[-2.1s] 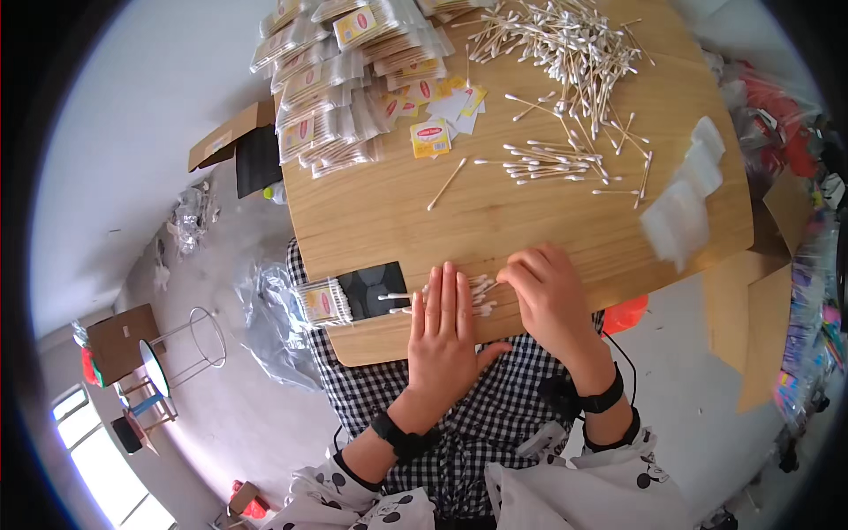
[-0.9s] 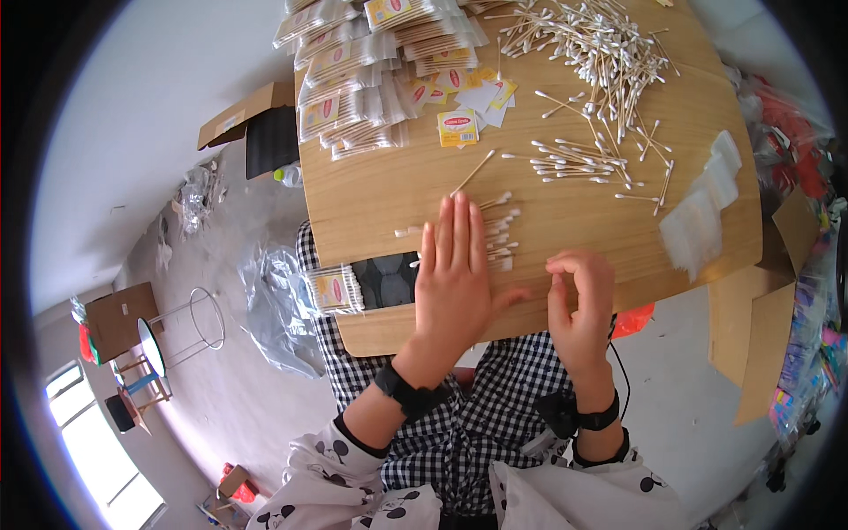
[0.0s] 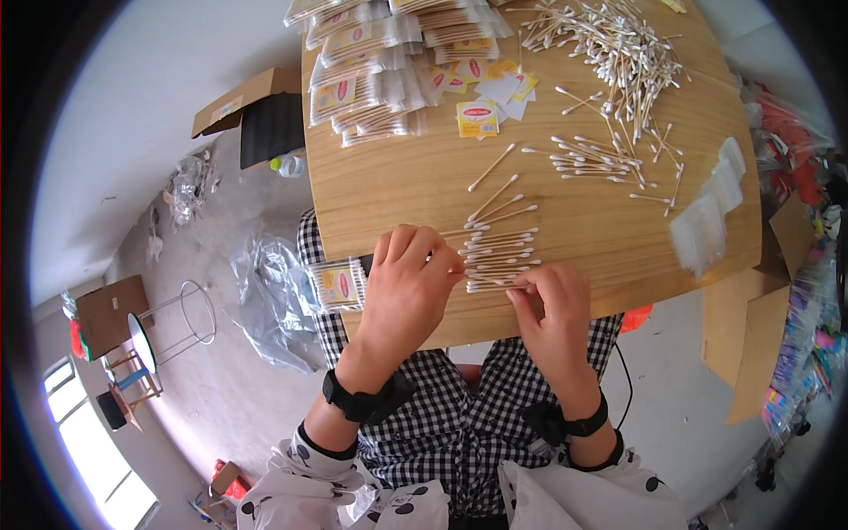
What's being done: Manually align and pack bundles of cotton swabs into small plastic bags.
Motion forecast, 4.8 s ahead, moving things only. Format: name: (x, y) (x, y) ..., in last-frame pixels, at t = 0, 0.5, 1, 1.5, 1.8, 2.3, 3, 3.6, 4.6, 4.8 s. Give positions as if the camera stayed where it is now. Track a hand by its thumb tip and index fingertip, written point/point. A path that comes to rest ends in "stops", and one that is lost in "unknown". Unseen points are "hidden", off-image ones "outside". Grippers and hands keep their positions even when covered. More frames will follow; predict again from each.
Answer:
single cotton swab: hidden hidden hidden hidden hidden hidden hidden (611, 247) (562, 224) (534, 216)
left hand: (458, 276)/(455, 269) (474, 302)/(473, 298) (526, 321)/(495, 234) (535, 305)/(493, 221) (471, 259)/(451, 184) (430, 271)/(437, 226) (465, 244)/(461, 235) (473, 256)/(499, 213) (521, 302)/(480, 220) (524, 302)/(480, 219)
right hand: (513, 292)/(520, 286) (527, 300)/(535, 295) (673, 344)/(673, 340) (556, 284)/(575, 245) (509, 292)/(528, 228) (503, 284)/(514, 218) (516, 209)/(512, 205) (622, 255)/(621, 251) (565, 241)/(567, 240) (533, 237)/(535, 236)

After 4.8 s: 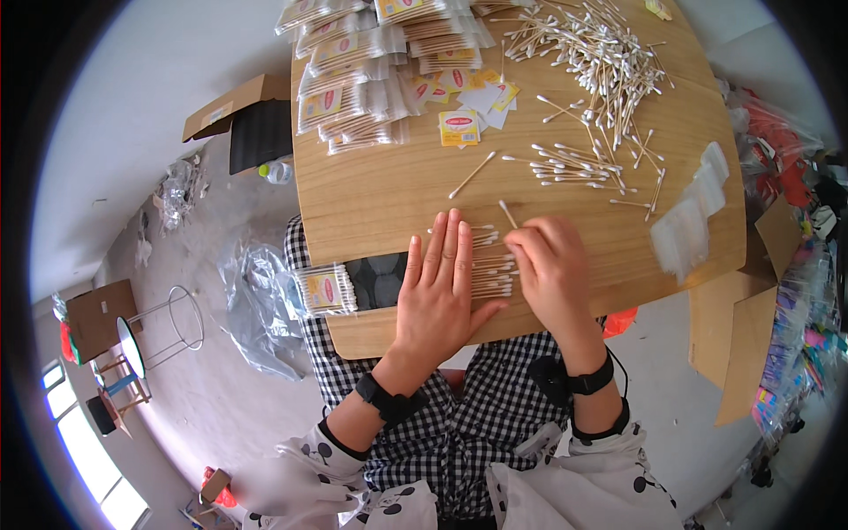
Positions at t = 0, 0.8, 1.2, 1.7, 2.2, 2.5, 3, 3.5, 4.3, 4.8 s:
right hand: (513, 243)/(515, 242) (620, 312)/(615, 302) (533, 278)/(520, 283) (534, 281)/(520, 286) (522, 285)/(505, 281) (524, 287)/(507, 287) (533, 279)/(512, 277) (529, 279)/(509, 273) (537, 271)/(517, 260) (534, 264)/(520, 252)

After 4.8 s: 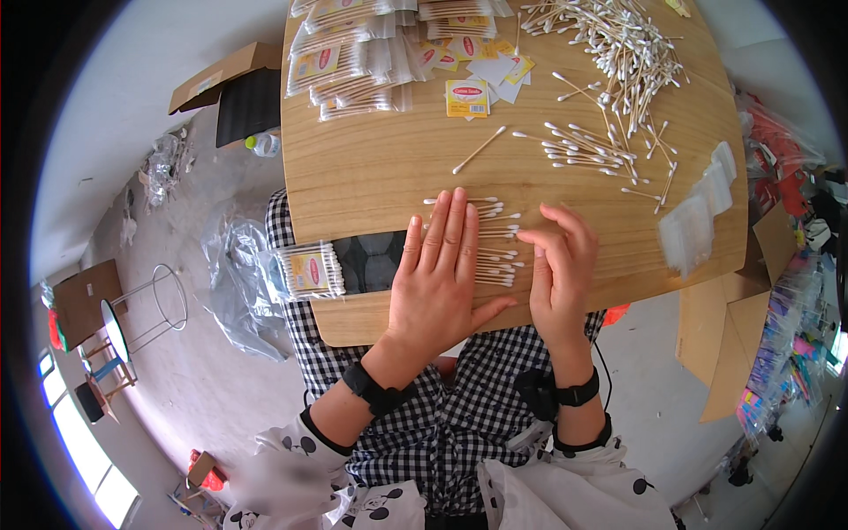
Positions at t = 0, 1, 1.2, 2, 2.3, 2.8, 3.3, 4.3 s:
bunch of cotton swabs: (486, 245) (482, 272) (482, 272) (489, 273) (491, 273) (490, 276) (480, 267) (480, 268)
small bunch of cotton swabs: hidden (481, 194) (502, 185) stops
right hand: (539, 250)/(524, 237) (517, 197)/(518, 191) (544, 218)/(545, 201) (505, 259)/(513, 260) (575, 267)/(580, 266) (630, 334)/(644, 318) (493, 291)/(542, 230) (522, 240)/(563, 194)

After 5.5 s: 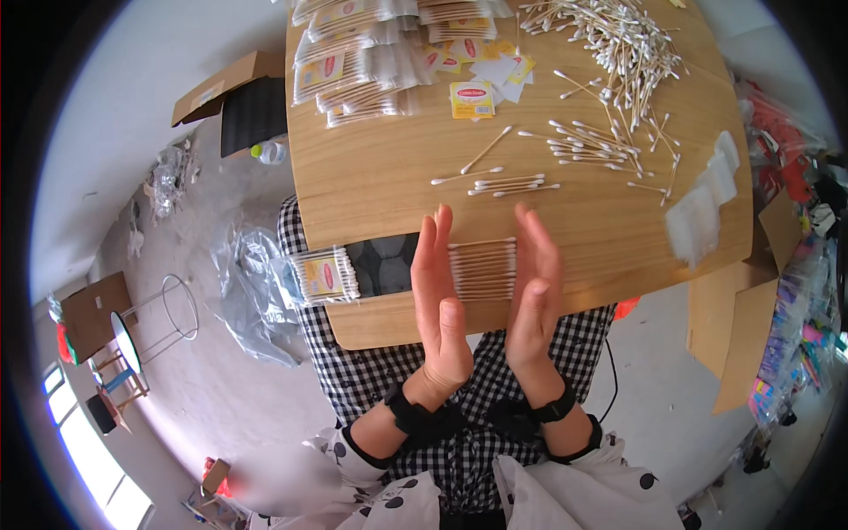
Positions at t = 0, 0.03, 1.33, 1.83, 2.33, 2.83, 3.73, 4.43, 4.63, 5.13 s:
bunch of cotton swabs: (482, 270) (480, 269) hidden (494, 267) hidden hidden (482, 277) (460, 270) (475, 272) (391, 265)
right hand: (594, 266)/(559, 210) (597, 264)/(559, 211) (530, 280)/(517, 286) (536, 273)/(518, 276) (537, 271)/(518, 265) (535, 266)/(517, 255) (529, 248)/(548, 206) (484, 236)/(471, 179) (491, 230)/(464, 175) (415, 215)/(384, 164)

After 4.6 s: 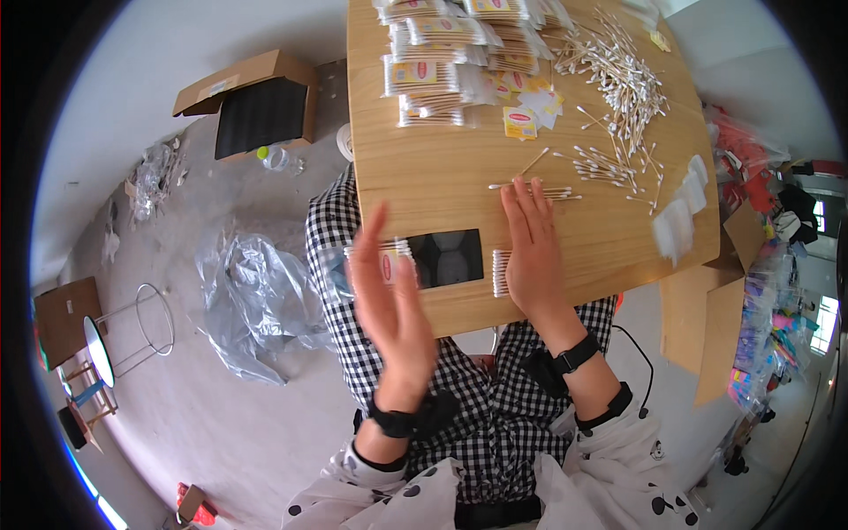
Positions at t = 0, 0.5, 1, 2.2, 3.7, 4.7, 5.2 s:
bunch of cotton swabs: (506, 272) (436, 264) hidden (390, 273) (364, 277) stops
bunch of cotton swabs: (604, 167) (604, 167) (604, 167) (604, 167) (591, 167) (537, 186) (559, 212)
small bunch of cotton swabs: (556, 193) (556, 193) (556, 193) (556, 193) (550, 213) (538, 220) hidden
left hand: (396, 257)/(370, 216) (356, 226)/(358, 259) (355, 224)/(367, 250) (362, 234)/(358, 257) (525, 221)/(537, 196) (508, 202)/(511, 195) (528, 230)/(539, 212)
right hand: (514, 236)/(498, 187) (451, 221)/(431, 171) unknown

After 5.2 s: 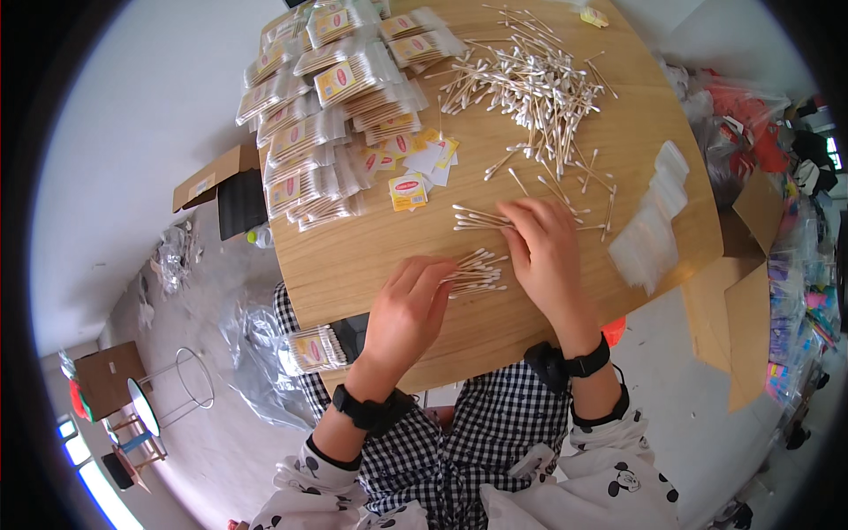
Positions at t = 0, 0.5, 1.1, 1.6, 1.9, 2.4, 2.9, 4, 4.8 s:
bunch of cotton swabs: (469, 272) (487, 293) (466, 284) (457, 305) (467, 304) (461, 302) (460, 306) (468, 315) (464, 298)
single cotton swab: hidden hidden hidden hidden hidden (469, 283) (572, 301) hidden hidden
left hand: (449, 292)/(453, 273) (511, 343)/(460, 278) (500, 334)/(447, 261) (497, 363)/(434, 287) (502, 350)/(449, 274) (501, 328)/(443, 254) (496, 338)/(446, 260) (496, 371)/(457, 290) (503, 336)/(449, 259)
right hand: (515, 229)/(508, 207) (586, 279)/(596, 251) (521, 301)/(520, 269) (515, 292)/(510, 282) (496, 287)/(488, 283) (487, 281)/(481, 275) (604, 313)/(603, 304) (501, 268)/(491, 263) (515, 302)/(512, 277)

